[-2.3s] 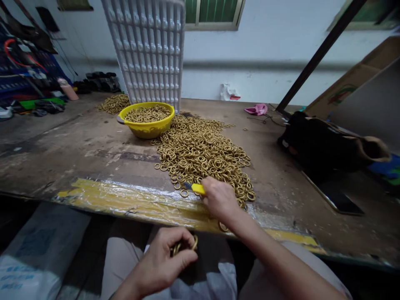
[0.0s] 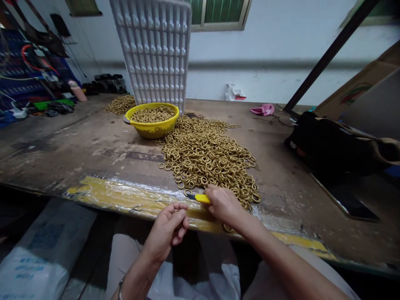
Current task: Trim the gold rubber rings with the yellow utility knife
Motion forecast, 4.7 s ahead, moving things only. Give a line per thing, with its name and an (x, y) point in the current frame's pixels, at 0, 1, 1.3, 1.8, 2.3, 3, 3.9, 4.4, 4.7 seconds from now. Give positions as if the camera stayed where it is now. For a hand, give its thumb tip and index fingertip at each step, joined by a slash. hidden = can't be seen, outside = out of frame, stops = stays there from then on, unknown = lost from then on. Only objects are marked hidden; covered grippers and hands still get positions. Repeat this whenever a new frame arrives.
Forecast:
yellow utility knife: (202, 198) (209, 205) (200, 216) (205, 194) (190, 196) (201, 206) (211, 194) (218, 194) (217, 198)
gold rubber ring: hidden (189, 219) (184, 214) (194, 227) hidden hidden hidden hidden hidden
gold rubber ring: hidden hidden hidden hidden hidden (189, 210) (189, 218) hidden hidden
left hand: (186, 208)/(186, 207) (186, 219)/(190, 223) (183, 214)/(185, 217) (193, 230)/(187, 244) (176, 209)/(178, 213) (191, 213)/(189, 220) (188, 214)/(190, 217) (192, 205)/(195, 203) (195, 210)/(198, 213)
right hand: (210, 202)/(208, 202) (194, 214)/(195, 221) (208, 218)/(201, 216) (211, 196)/(208, 198) (198, 199)/(195, 198) (204, 210)/(202, 212) (216, 198)/(218, 197) (204, 201)/(204, 207) (200, 206)/(199, 211)

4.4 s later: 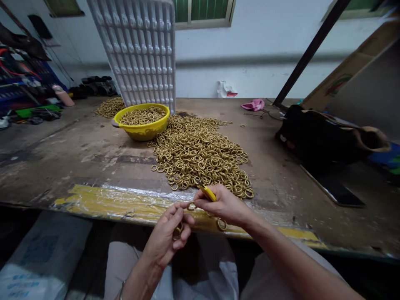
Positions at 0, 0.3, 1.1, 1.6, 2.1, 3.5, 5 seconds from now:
yellow utility knife: (209, 193) (208, 198) (217, 182) (209, 195) (215, 182) (207, 195) (201, 196)
gold rubber ring: (192, 207) (187, 212) (190, 232) hidden hidden hidden hidden
gold rubber ring: hidden hidden hidden hidden (197, 195) (195, 209) hidden
left hand: (183, 207)/(188, 205) (186, 213)/(190, 215) (187, 240)/(184, 251) (179, 213)/(186, 219) (190, 211)/(191, 208) (195, 213)/(198, 214) (182, 232)/(182, 239)
right hand: (195, 203)/(196, 209) (190, 208)/(190, 213) (221, 187)/(219, 189) (219, 196)/(217, 198) (202, 189)/(207, 197) (193, 201)/(201, 211) (189, 197)/(196, 209)

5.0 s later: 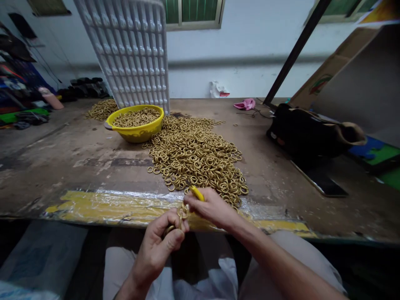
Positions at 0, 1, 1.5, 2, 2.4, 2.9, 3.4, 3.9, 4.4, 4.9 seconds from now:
yellow utility knife: (198, 193) (204, 197) (195, 210) (190, 214) (204, 187) (202, 197) (199, 203) (200, 204) (189, 217) (187, 194)
gold rubber ring: (184, 210) (180, 212) (175, 209) (176, 208) (181, 227) hidden hidden hidden hidden hidden
gold rubber ring: hidden hidden hidden hidden hidden (183, 211) (184, 211) (183, 211) (177, 211) (191, 259)
left hand: (180, 230)/(181, 237) (181, 216)/(182, 214) (177, 215)/(176, 217) (179, 214)/(178, 218) (184, 241)/(181, 248) (184, 224)/(182, 234) (179, 211)/(181, 212) (181, 214)/(182, 220) (177, 216)/(178, 222) (190, 271)/(190, 268)
right hand: (187, 196)/(193, 207) (188, 205)/(186, 205) (198, 213)/(185, 207) (197, 215)/(190, 212) (206, 191)/(204, 195) (185, 209)/(185, 212) (188, 212)/(184, 206) (188, 208)/(188, 210) (194, 213)/(190, 213) (197, 194)/(192, 195)

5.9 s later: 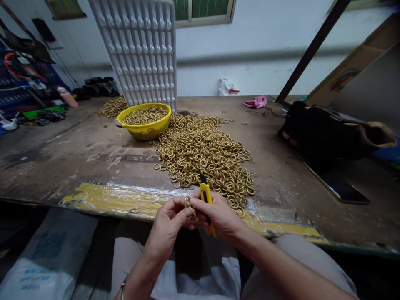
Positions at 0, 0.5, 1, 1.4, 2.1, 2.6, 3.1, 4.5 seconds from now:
yellow utility knife: (206, 198) (203, 201) (195, 212) (196, 215) (200, 202) (202, 196) (205, 201) (205, 195)
gold rubber ring: hidden hidden hidden hidden (182, 205) (183, 204) (185, 208) (192, 246)
left hand: (191, 208)/(191, 208) (190, 215)/(192, 218) (184, 211)/(185, 217) (185, 213)/(184, 223) (182, 204)/(182, 208) (182, 205)/(184, 207) (183, 208)/(185, 208) (184, 231)/(193, 227)
right hand: (189, 199)/(190, 204) (189, 204)/(186, 210) (203, 213)/(195, 211) (200, 212)/(196, 212) (183, 216)/(188, 217) (190, 209)/(193, 207) (187, 205)/(190, 206) (212, 197)/(212, 198)

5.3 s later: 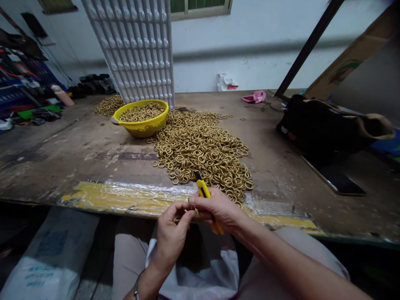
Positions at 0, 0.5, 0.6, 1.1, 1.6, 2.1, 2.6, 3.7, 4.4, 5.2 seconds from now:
yellow utility knife: (205, 196) (198, 206) (197, 208) (203, 196) (197, 210) (223, 181) (206, 189) (209, 187) (205, 195) (211, 181)
gold rubber ring: (193, 206) (183, 200) (183, 202) (185, 209) (184, 205) hidden hidden hidden hidden hidden
gold rubber ring: hidden hidden hidden hidden hidden hidden hidden (193, 193) (189, 200) (195, 211)
left hand: (193, 210)/(191, 210) (185, 205)/(182, 207) (185, 205)/(182, 206) (187, 212)/(184, 220) (186, 210)/(188, 214) (182, 214)/(179, 228) (189, 212)/(193, 215) (193, 195)/(192, 202) (190, 204)/(192, 207) (191, 221)/(186, 232)
right hand: (188, 201)/(195, 204) (209, 209)/(204, 211) (208, 211)/(204, 211) (213, 196)/(210, 198) (204, 212)/(199, 213) (224, 189)/(226, 191) (215, 191)/(214, 192) (196, 194)/(195, 191) (195, 196)/(192, 204) (212, 186)/(211, 190)

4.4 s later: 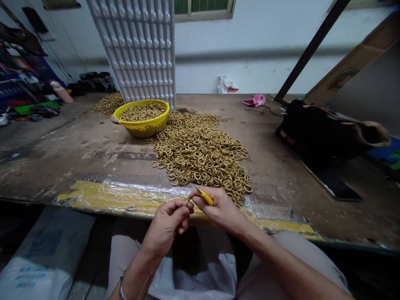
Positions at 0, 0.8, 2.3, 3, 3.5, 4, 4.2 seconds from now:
yellow utility knife: (206, 197) (211, 183) (195, 208) (206, 182) (214, 182) (199, 202) (195, 205)
gold rubber ring: (189, 203) (196, 214) hidden hidden hidden hidden hidden
gold rubber ring: hidden hidden (184, 202) (180, 214) hidden hidden hidden
gold rubber ring: hidden hidden hidden hidden (195, 194) (186, 203) (184, 202)
left hand: (190, 207)/(191, 209) (192, 224)/(186, 235) (187, 207)/(185, 210) (176, 215)/(183, 209) (186, 202)/(187, 198) (186, 203)/(186, 211) (185, 204)/(185, 209)
right hand: (195, 198)/(192, 206) (211, 189)/(211, 192) (202, 207)/(197, 207) (215, 182)/(211, 184) (198, 189)/(201, 196) (198, 204)/(196, 207) (203, 207)/(196, 207)

